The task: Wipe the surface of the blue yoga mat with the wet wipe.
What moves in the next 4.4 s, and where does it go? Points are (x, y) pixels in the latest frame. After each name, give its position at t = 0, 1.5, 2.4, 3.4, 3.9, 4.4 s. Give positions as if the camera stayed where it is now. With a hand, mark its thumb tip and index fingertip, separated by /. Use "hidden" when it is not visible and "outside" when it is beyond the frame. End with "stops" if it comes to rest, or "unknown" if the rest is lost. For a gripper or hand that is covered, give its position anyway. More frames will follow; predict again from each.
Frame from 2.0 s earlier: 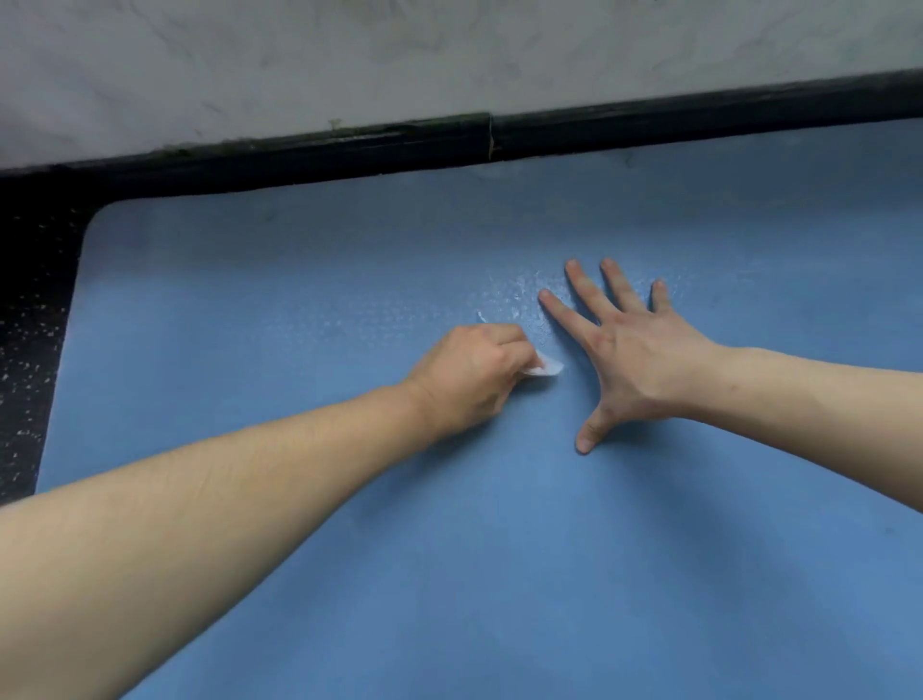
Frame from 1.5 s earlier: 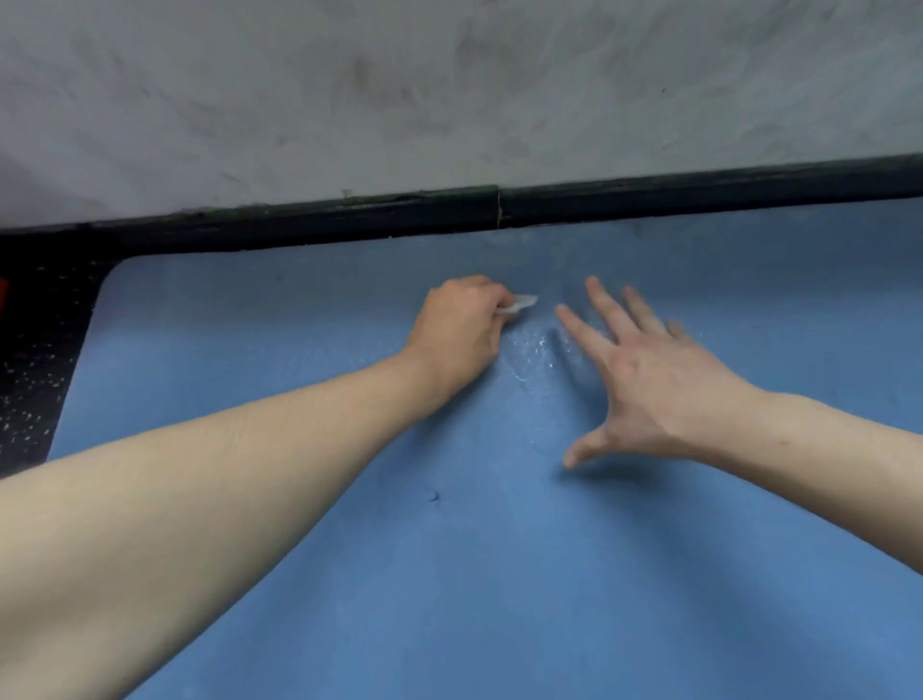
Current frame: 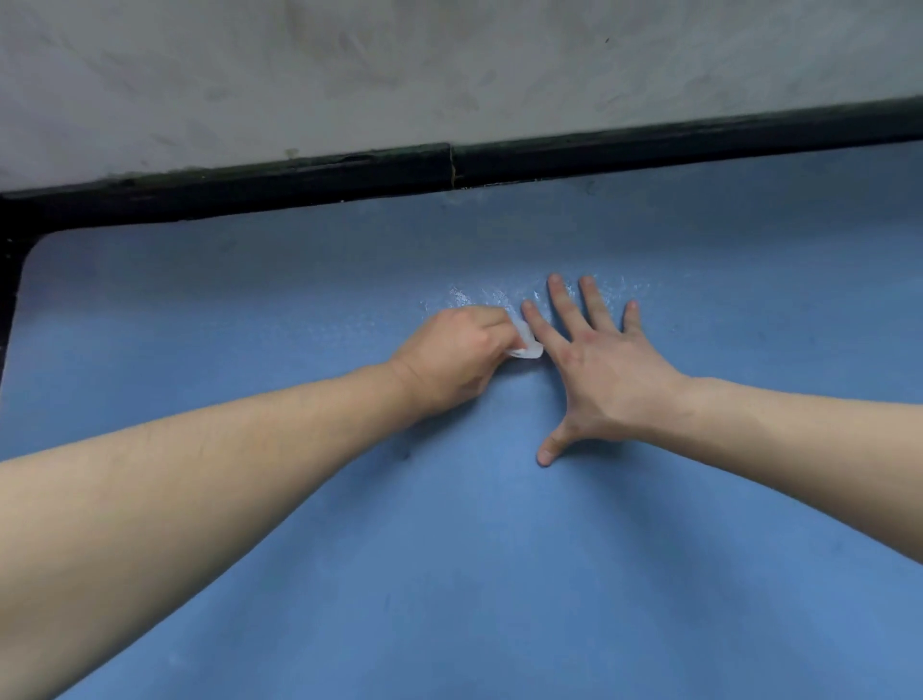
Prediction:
crumpled white wet wipe: (526, 346) (510, 416) (518, 502) outside outside (620, 654)
left hand: (500, 354)/(510, 355) (487, 423)/(486, 424) (495, 521)/(499, 521) outside outside (588, 679)/(588, 669)
right hand: (530, 465)/(527, 293) (534, 467)/(529, 297) (552, 593)/(546, 401) outside/(556, 529) outside/(627, 530) outside/(626, 530)

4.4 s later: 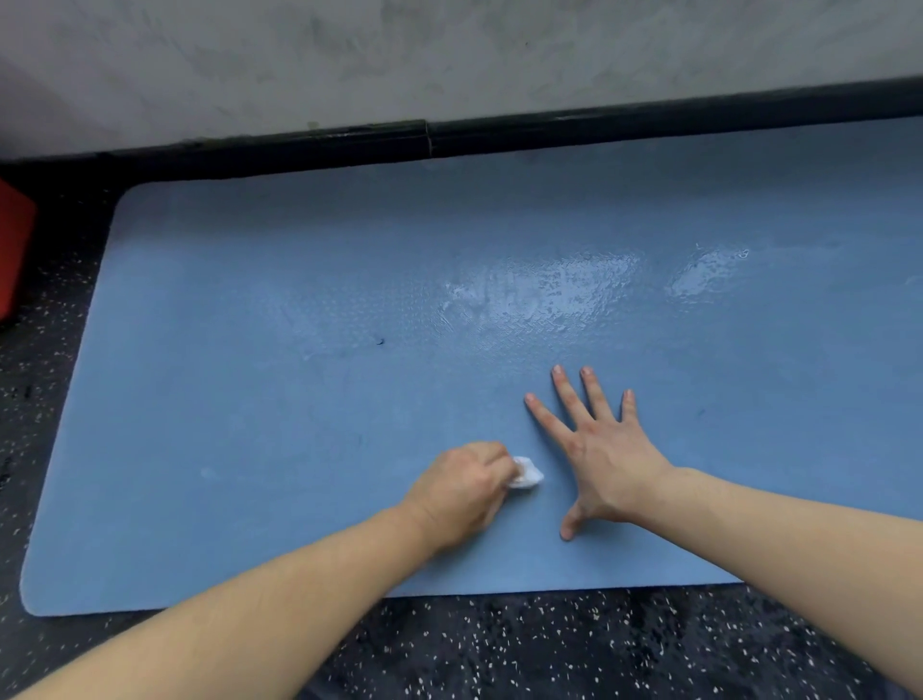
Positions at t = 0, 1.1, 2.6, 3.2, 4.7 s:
crumpled white wet wipe: (525, 473) (510, 322) (501, 167) (531, 196) (530, 305)
left hand: (500, 488)/(502, 485) (495, 324)/(491, 328) (488, 171)/(490, 172) (518, 198)/(517, 204) (514, 306)/(515, 306)
right hand: (558, 536)/(535, 388) (556, 528)/(534, 384) (515, 376)/(527, 254) (514, 375)/(528, 254) (558, 369)/(564, 261)

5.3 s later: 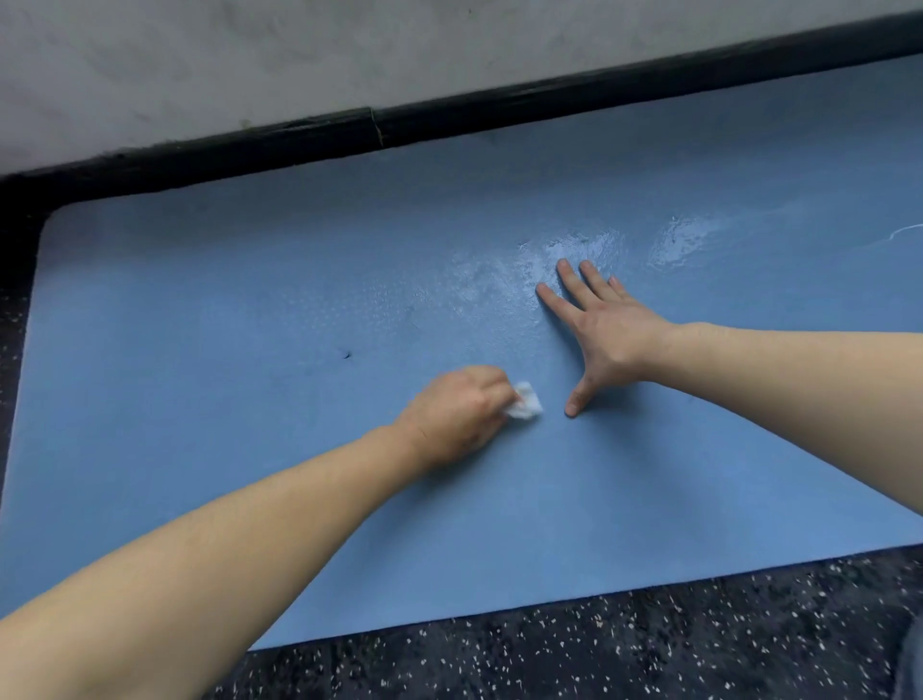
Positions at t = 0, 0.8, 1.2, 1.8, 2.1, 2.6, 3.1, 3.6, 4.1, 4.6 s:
crumpled white wet wipe: (524, 403) (556, 542) (560, 551) (601, 527) (601, 493) (569, 385) (530, 317) (590, 320) (505, 221) (530, 195)
left hand: (503, 403)/(503, 401) (534, 555)/(541, 546) (545, 557)/(544, 553) (588, 524)/(578, 524) (587, 489)/(573, 490) (570, 391)/(548, 396) (518, 328)/(509, 326) (582, 327)/(564, 327) (500, 226)/(493, 227) (523, 204)/(512, 206)
right hand: (558, 419)/(539, 274) (592, 500)/(553, 338) (594, 493)/(554, 345) (634, 479)/(583, 330) (633, 477)/(583, 329) (634, 477)/(583, 329) (612, 396)/(575, 249) (609, 363)/(567, 230) (611, 322)/(574, 194) (610, 298)/(583, 175)

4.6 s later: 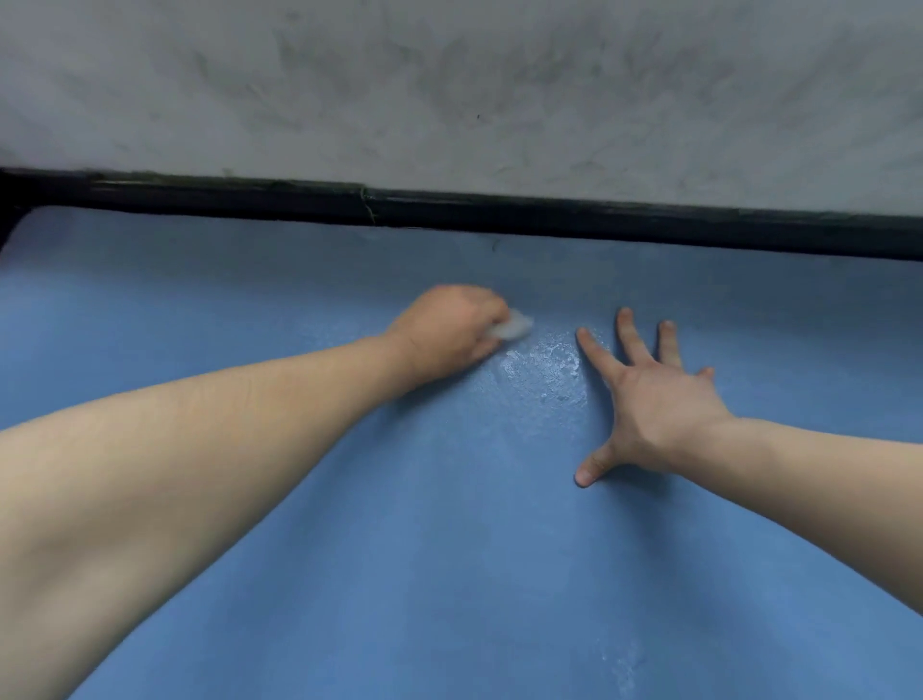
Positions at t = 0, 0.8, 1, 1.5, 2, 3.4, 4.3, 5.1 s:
crumpled white wet wipe: (513, 326) (545, 248) (517, 237) (566, 382) (572, 441) (535, 600) outside outside
left hand: (502, 336)/(490, 333) (535, 257)/(532, 258) (504, 240)/(500, 236) (550, 390)/(538, 382) (559, 449)/(545, 438) (531, 612)/(507, 594) outside outside
right hand: (568, 490)/(580, 322) (570, 486)/(582, 320) (569, 487)/(582, 321) (569, 491)/(581, 324) (593, 610)/(613, 406) outside/(593, 527) outside/(597, 533) outside/(669, 599)

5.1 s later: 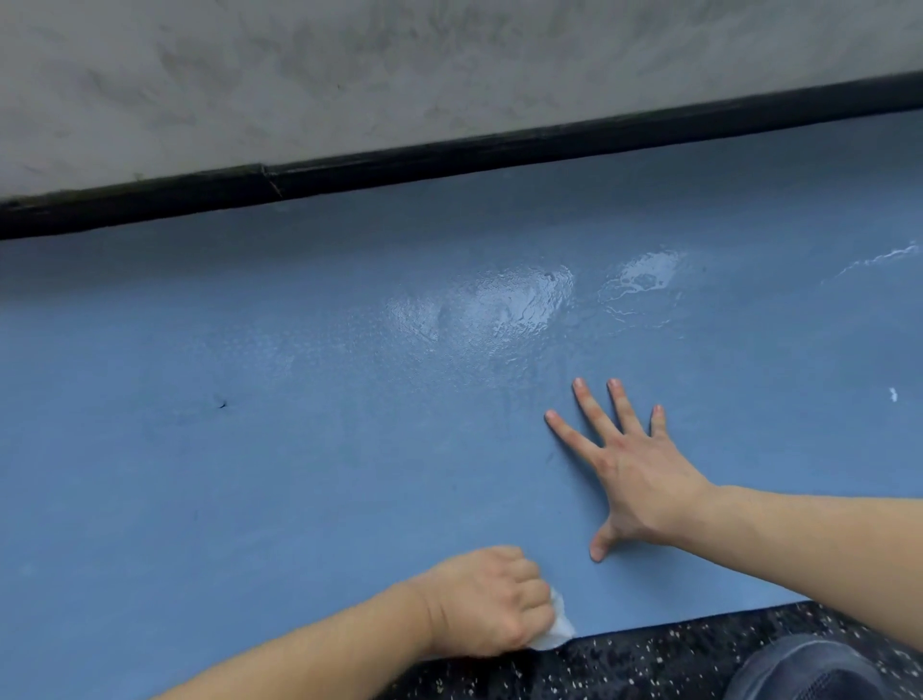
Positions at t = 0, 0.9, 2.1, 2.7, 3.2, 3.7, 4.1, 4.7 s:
crumpled white wet wipe: (555, 625) (512, 343) (440, 175) (494, 204) (518, 252) (506, 245) (528, 297) (546, 365)
left hand: (537, 609)/(528, 611) (510, 347)/(494, 346) (432, 176)/(428, 187) (482, 205)/(480, 213) (499, 262)/(500, 261) (494, 259)/(493, 255) (514, 301)/(506, 302) (531, 376)/(519, 374)
right hand: (587, 558)/(554, 402) (560, 402)/(535, 269) (563, 392)/(543, 263) (562, 387)/(544, 264) (562, 389)/(540, 261) (562, 391)/(540, 260) (560, 391)/(540, 261) (597, 469)/(578, 324)

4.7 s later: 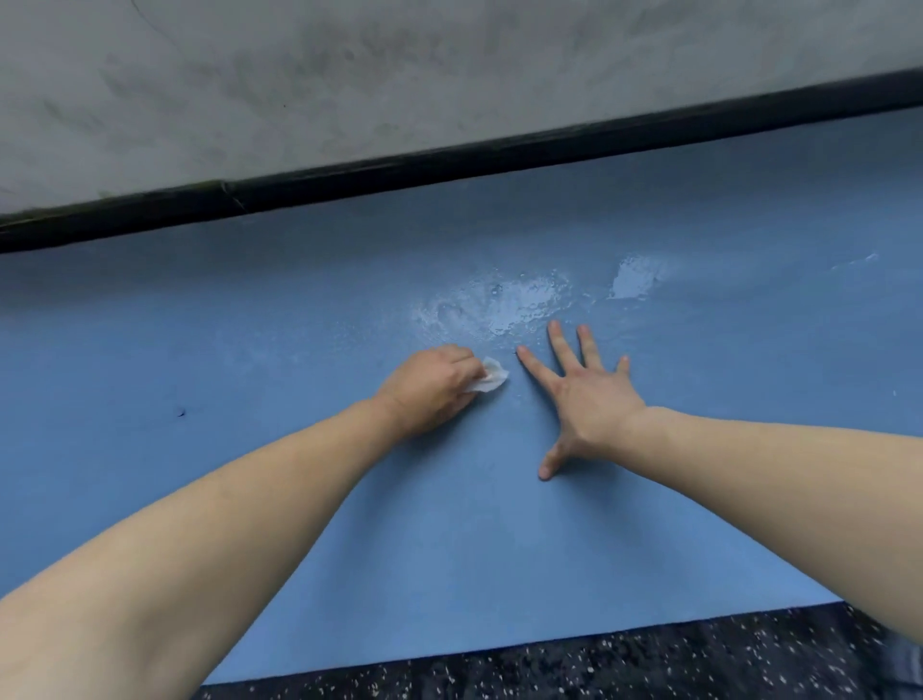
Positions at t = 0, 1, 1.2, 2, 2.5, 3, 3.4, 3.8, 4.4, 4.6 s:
crumpled white wet wipe: (490, 377) (480, 449) (529, 549) (537, 530) (587, 580) (514, 371) (498, 318) (521, 328) (449, 193) (480, 194)
left hand: (473, 387)/(466, 384) (467, 457)/(457, 457) (512, 551)/(505, 542) (533, 549)/(520, 544) (563, 576)/(558, 570) (513, 371)/(498, 376) (493, 324)/(483, 323) (514, 334)/(503, 333) (442, 200)/(439, 204) (476, 197)/(468, 205)
right hand: (534, 480)/(521, 336) (536, 487)/(524, 355) (558, 552)/(532, 398) (584, 554)/(548, 408) (616, 538)/(575, 389) (613, 534)/(577, 385) (610, 529)/(572, 388) (566, 382)/(575, 250) stops

